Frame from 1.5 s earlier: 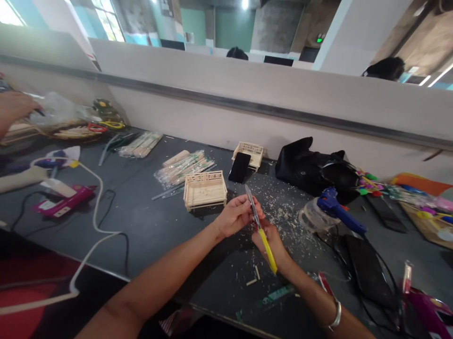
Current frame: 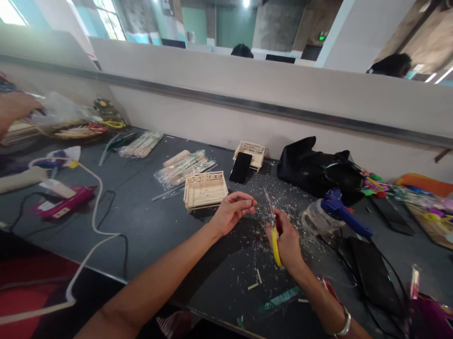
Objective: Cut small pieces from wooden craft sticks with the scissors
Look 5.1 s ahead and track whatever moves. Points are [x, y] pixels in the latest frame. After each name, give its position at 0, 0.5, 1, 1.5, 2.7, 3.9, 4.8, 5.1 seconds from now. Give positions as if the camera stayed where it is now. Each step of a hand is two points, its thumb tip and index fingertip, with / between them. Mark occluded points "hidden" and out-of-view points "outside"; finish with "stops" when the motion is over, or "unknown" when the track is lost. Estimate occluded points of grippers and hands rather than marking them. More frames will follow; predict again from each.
left hand: [254, 203]/[250, 200] [252, 205]/[249, 208] [254, 204]/[254, 204] [256, 206]/[254, 206] [256, 201]/[253, 206] [259, 207]/[256, 211] stops

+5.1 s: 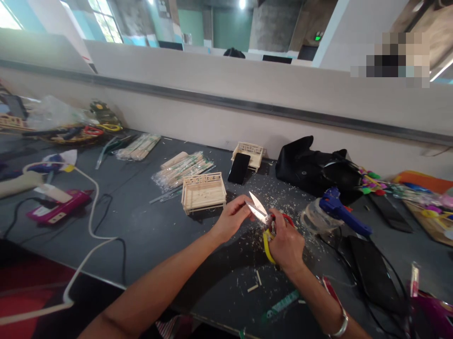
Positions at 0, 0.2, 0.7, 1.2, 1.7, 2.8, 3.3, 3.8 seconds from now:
tiny wooden stick piece: [249, 206] [250, 206] [250, 206] [250, 206] [255, 208] [220, 190] hidden hidden
left hand: [257, 205]/[253, 211] [258, 206]/[255, 212] [259, 208]/[257, 214] [259, 208]/[257, 215] [256, 205]/[253, 212] [221, 189]/[224, 191] [204, 194]/[206, 199] [203, 192]/[207, 198]

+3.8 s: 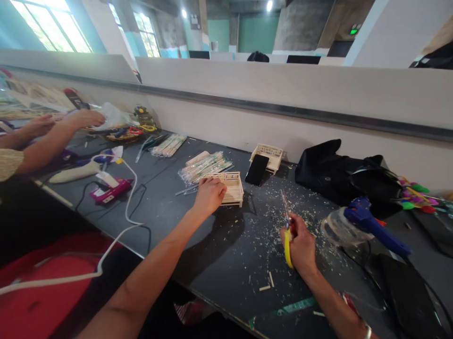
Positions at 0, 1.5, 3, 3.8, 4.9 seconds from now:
scissors with yellow and red handles: [288, 227] [292, 227] [278, 231] [278, 231] [287, 229]
left hand: [222, 189]/[224, 195] [274, 202]/[269, 202] [273, 211]/[268, 209] [275, 212]/[264, 207] [272, 210]/[270, 207]
right hand: [284, 226]/[284, 217] [287, 224]/[288, 215] [277, 233]/[280, 208] [277, 233]/[281, 209] [286, 229]/[283, 217]

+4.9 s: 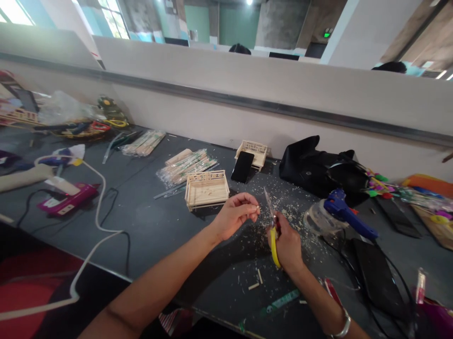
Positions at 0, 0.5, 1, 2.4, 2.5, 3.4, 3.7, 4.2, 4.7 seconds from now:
left hand: [259, 208]/[256, 206] [258, 210]/[251, 204] [254, 213]/[247, 203] [259, 215]/[258, 213] [258, 215]/[257, 213] [259, 207]/[256, 216] stops

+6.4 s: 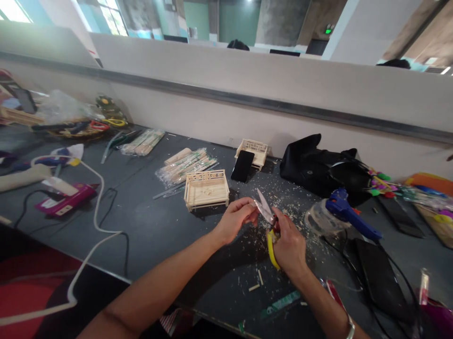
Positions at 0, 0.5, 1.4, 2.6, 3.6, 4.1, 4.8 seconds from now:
scissors with yellow and red handles: [272, 225] [271, 226] [268, 227] [276, 225] [276, 221] [283, 216] [287, 218]
short wooden stick piece: [260, 277] [260, 277] [260, 277] [260, 277] [260, 277] [260, 277] [266, 250]
left hand: [258, 204]/[256, 215] [259, 209]/[259, 216] [257, 210]/[259, 218] [250, 198]/[251, 206] [198, 190]/[198, 197] [225, 211]/[226, 218] [264, 248]/[263, 251]
right hand: [276, 227]/[272, 208] [274, 227]/[271, 207] [270, 229]/[268, 209] [273, 221]/[272, 212] [270, 220]/[272, 211] [275, 215]/[278, 209] [277, 216]/[277, 208]

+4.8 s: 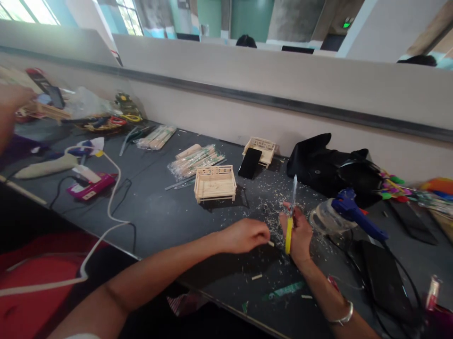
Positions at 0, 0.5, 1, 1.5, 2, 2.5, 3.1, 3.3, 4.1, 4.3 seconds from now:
scissors with yellow and red handles: [292, 215] [272, 224] [270, 229] [276, 232] [271, 234] stops
short wooden stick piece: [270, 243] [260, 200] [264, 205] [270, 204] [266, 206] stops
left hand: [268, 241]/[266, 244] [261, 201]/[257, 200] [262, 206]/[257, 197] [265, 212]/[261, 208] [259, 209]/[260, 212] [259, 213]/[260, 217] [257, 213]/[261, 216] [257, 214]/[260, 217] stops
right hand: [282, 212]/[283, 205] [275, 225]/[270, 204] [272, 230]/[266, 207] [269, 229]/[262, 213] [269, 233]/[262, 215] stops

